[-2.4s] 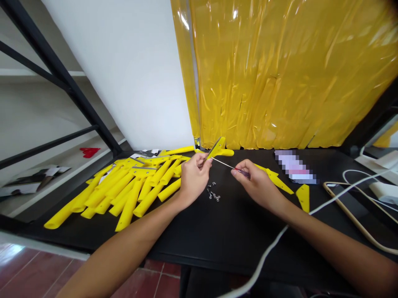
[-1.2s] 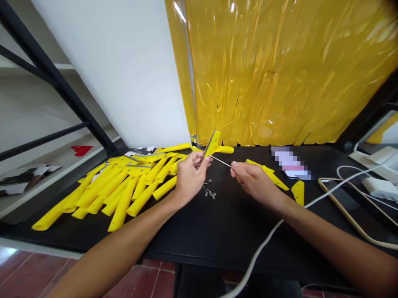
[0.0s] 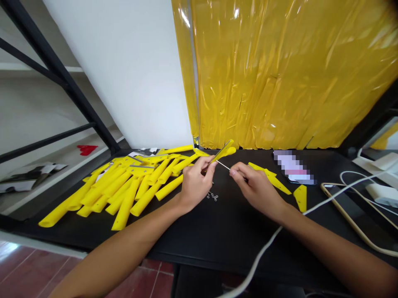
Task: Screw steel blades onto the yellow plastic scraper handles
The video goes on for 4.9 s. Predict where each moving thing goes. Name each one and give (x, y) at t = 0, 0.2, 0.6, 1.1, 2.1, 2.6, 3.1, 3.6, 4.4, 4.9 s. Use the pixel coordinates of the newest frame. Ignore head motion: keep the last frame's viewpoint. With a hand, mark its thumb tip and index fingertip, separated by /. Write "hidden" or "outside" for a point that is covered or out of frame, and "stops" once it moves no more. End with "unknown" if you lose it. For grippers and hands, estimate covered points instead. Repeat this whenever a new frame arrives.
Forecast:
small screwdriver with purple handle: (232, 171) (231, 172) (236, 165) (240, 165) (238, 163) (248, 152) (252, 155) (257, 157) (243, 169) (246, 163)
yellow scraper with steel blade: (224, 152) (222, 154) (173, 124) (140, 160) (142, 164) stops
yellow plastic scraper handle: (188, 161) (188, 161) (188, 161) (188, 161) (188, 161) (199, 151) (219, 168) (216, 173) (203, 175) (202, 180)
steel scraper blade: hidden hidden hidden hidden hidden hidden (230, 154) (226, 152) (221, 159) (223, 161)
small yellow clamp plate: hidden hidden hidden hidden hidden hidden (228, 158) (224, 156) (218, 162) (220, 165)
left hand: (216, 165)/(216, 159) (217, 165)/(216, 158) (168, 126)/(162, 123) (146, 144)/(139, 141) (188, 155)/(183, 150) (196, 153)/(202, 147) (219, 162)/(221, 162) (224, 163)/(220, 169) (219, 169)/(213, 175) (219, 171)/(214, 176)
right hand: (231, 171)/(233, 179) (231, 172)/(232, 180) (237, 165)/(236, 174) (237, 164)/(238, 170) (240, 166)/(234, 167) (249, 152)/(248, 153) unknown

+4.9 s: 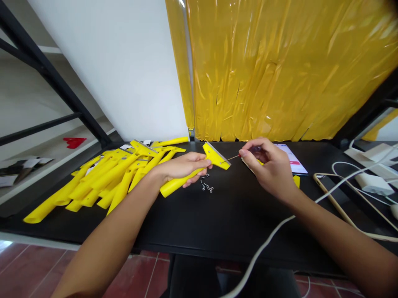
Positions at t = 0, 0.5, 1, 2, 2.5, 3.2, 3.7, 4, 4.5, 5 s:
small screwdriver with purple handle: (241, 155) (237, 158) (242, 159) (242, 156) (242, 160) (240, 159) (287, 126) hidden hidden hidden
yellow plastic scraper handle: (193, 172) (200, 178) (202, 179) (202, 179) (203, 180) (204, 180) (202, 180) (202, 180) (201, 179) (199, 177)
steel scraper blade: (218, 153) (224, 162) (225, 164) (226, 163) (226, 164) (227, 164) (225, 164) (224, 163) (223, 162) (221, 160)
small yellow clamp plate: (215, 157) (221, 165) (222, 168) (223, 167) (223, 168) (224, 168) (222, 168) (222, 167) (220, 166) (218, 164)
left hand: (214, 163)/(208, 169) (221, 170)/(218, 176) (221, 171)/(218, 178) (221, 172)/(218, 178) (223, 173)/(219, 178) (224, 174)/(219, 179) (223, 174)/(218, 179) (221, 173)/(216, 177) (220, 173)/(214, 175) (218, 170)/(213, 173)
right hand: (241, 153)/(240, 152) (242, 155)/(243, 146) (241, 152)/(244, 151) (252, 142)/(246, 141) (245, 148)/(244, 147) (252, 143)/(239, 147) (291, 118)/(280, 124) (277, 146)/(297, 148) (274, 157)/(292, 156) unknown

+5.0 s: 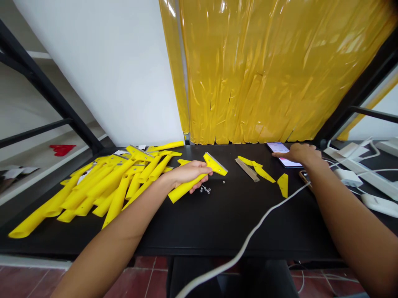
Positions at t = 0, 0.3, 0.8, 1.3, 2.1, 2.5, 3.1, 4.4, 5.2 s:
small screwdriver with purple handle: hidden (271, 126) (232, 156) (230, 156) (235, 159) (234, 162) (232, 160) stops
yellow plastic scraper handle: (198, 178) (199, 180) (202, 182) (202, 184) (205, 189) (205, 189) (205, 189) (210, 191) (207, 188)
steel scraper blade: (217, 161) (218, 164) (223, 165) (224, 169) (229, 174) (232, 177) (231, 175) (234, 185) (232, 181)
small yellow clamp plate: (215, 166) (216, 168) (220, 169) (222, 173) (226, 178) (228, 181) (227, 180) (230, 188) (228, 184)
left hand: (215, 172)/(211, 175) (216, 173)/(211, 173) (220, 171)/(219, 173) (221, 174)/(219, 178) (225, 181)/(224, 182) (224, 178)/(228, 185) (224, 175)/(225, 180) (227, 180)/(228, 182) (226, 176)/(229, 173)

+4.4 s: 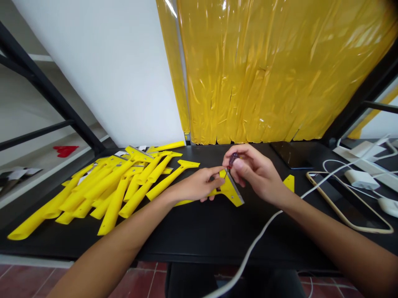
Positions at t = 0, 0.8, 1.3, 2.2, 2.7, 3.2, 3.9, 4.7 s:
yellow plastic scraper handle: (210, 193) (207, 190) (206, 191) (206, 188) (206, 190) (205, 189) (203, 182) (196, 178)
steel scraper blade: (236, 187) (234, 182) (233, 182) (233, 181) (233, 183) (231, 184) (228, 175) (245, 170)
small yellow clamp plate: (231, 190) (230, 185) (229, 185) (229, 183) (229, 186) (228, 187) (224, 177) (216, 171)
left hand: (228, 182)/(229, 183) (227, 177)/(231, 174) (225, 177)/(227, 177) (225, 175)/(222, 175) (226, 176)/(222, 176) (225, 177)/(220, 179) (219, 169)/(220, 169) (215, 167)/(213, 166)
right hand: (237, 161)/(229, 156) (240, 152)/(231, 142) (234, 159)/(233, 153) (239, 153)/(229, 153) (234, 158)/(231, 151) (239, 155)/(228, 153) (226, 170)/(228, 178) (241, 162)/(242, 162)

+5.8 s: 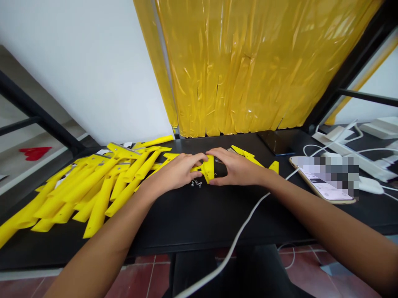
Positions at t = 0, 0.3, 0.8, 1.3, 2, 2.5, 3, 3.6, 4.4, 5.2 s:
yellow plastic scraper handle: (192, 170) (192, 170) (191, 169) (199, 157) (244, 123) (249, 119) (249, 124) (230, 159) (232, 158) (239, 155)
yellow plastic scraper handle: (160, 166) (160, 166) (160, 166) (160, 166) (160, 166) (160, 166) (160, 166) (163, 166) (187, 153) (222, 160)
small yellow clamp plate: (210, 167) (218, 159) (217, 164) (217, 164) (217, 164) (225, 164) hidden hidden hidden hidden
left hand: (203, 175)/(210, 163) (202, 173)/(206, 167) (202, 172)/(208, 159) (198, 141)/(194, 132) (220, 158)/(218, 152) (228, 159)/(226, 155) (238, 139)/(231, 138) (174, 157)/(175, 158) (194, 153)/(196, 141) (225, 150)/(213, 144)
right hand: (213, 183)/(206, 155) (216, 173)/(215, 149) (213, 178)/(209, 155) (207, 164)/(210, 141) (239, 132)/(239, 134) (243, 129)/(243, 131) (241, 133)/(242, 136) (227, 162)/(230, 159) (230, 160)/(234, 158) (221, 162)/(223, 152)

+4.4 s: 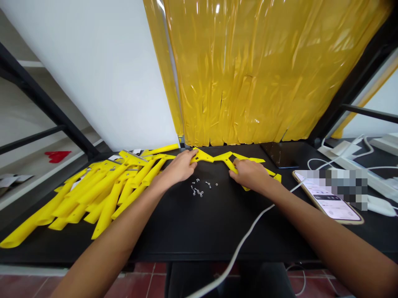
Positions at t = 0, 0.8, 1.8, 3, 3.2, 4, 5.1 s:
small screwdriver with purple handle: hidden hidden hidden (253, 145) (245, 147) (229, 158) (219, 158)
yellow scraper with steel blade: (123, 167) (123, 167) (123, 167) (159, 147) (195, 162) (199, 169) (206, 178)
yellow plastic scraper handle: (190, 164) (223, 170) (185, 164) (245, 165) (245, 165) (245, 165) hidden
left hand: (197, 162)/(199, 151) (227, 160)/(217, 153) (188, 163)/(188, 169) (160, 152)/(160, 150) (201, 164)/(195, 160) (206, 171)/(200, 168) (212, 180)/(212, 174)
right hand: (232, 170)/(236, 169) (222, 172)/(226, 163) (227, 162)/(230, 162) (244, 145)/(246, 145) (249, 137)/(238, 142) (235, 152)/(228, 157) (223, 142)/(213, 153)

